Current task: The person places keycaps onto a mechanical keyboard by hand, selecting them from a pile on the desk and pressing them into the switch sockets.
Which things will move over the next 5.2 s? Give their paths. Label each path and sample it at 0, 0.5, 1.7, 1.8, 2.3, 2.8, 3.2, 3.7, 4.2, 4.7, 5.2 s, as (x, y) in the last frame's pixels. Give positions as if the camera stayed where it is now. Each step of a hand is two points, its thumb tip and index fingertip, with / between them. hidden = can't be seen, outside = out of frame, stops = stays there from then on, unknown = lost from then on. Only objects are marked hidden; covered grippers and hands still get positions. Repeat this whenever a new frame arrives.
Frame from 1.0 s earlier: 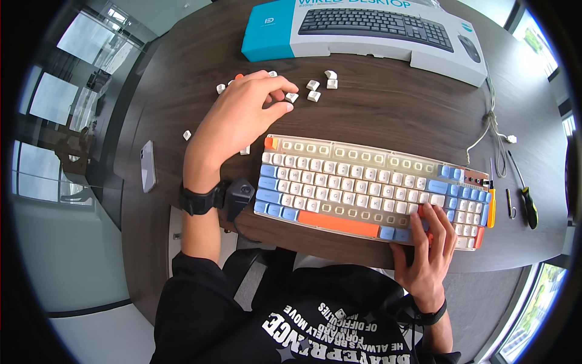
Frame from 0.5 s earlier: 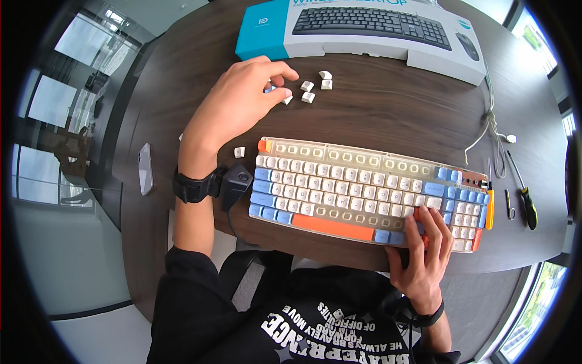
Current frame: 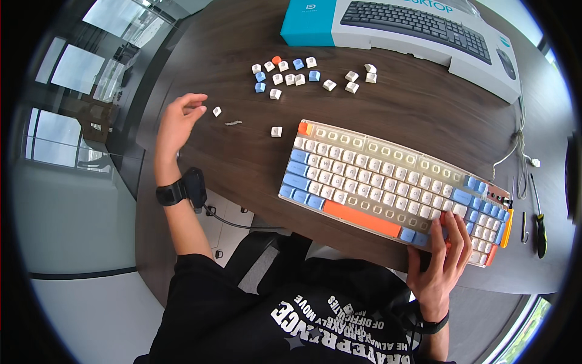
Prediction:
white keycap: (216, 111) (218, 112) (356, 189) (362, 199) (357, 205) (354, 198) stops
left hand: (203, 108)/(204, 98) (214, 115)/(217, 107) (344, 189)/(353, 175) (348, 199)/(356, 185) (344, 207)/(351, 196) (342, 204)/(348, 195) (342, 204)/(346, 198) (341, 203)/(349, 197) (340, 205)/(346, 201) (340, 213)/(342, 210) (335, 216)/(347, 206)

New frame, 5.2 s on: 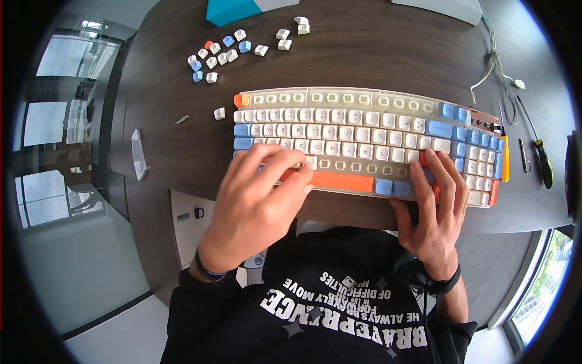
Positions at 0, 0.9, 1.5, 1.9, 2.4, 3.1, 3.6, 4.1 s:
white keycap: (283, 34) (274, 32) (322, 154) (324, 167) (321, 164) (325, 166) (323, 165) (321, 164)
left hand: (296, 185)/(305, 171) (273, 33)/(269, 29) (308, 160)/(320, 143) (313, 173)/(323, 164) (318, 184)/(325, 173) (322, 189)/(338, 169) (332, 206)/(327, 173) (283, 224)/(276, 178)
right hand: (399, 196)/(412, 161) (393, 203)/(406, 166) (396, 198)/(408, 162) (395, 198)/(409, 161) (393, 202)/(406, 166) (398, 198)/(411, 162) (398, 189)/(396, 153) (231, 121)/(229, 109)

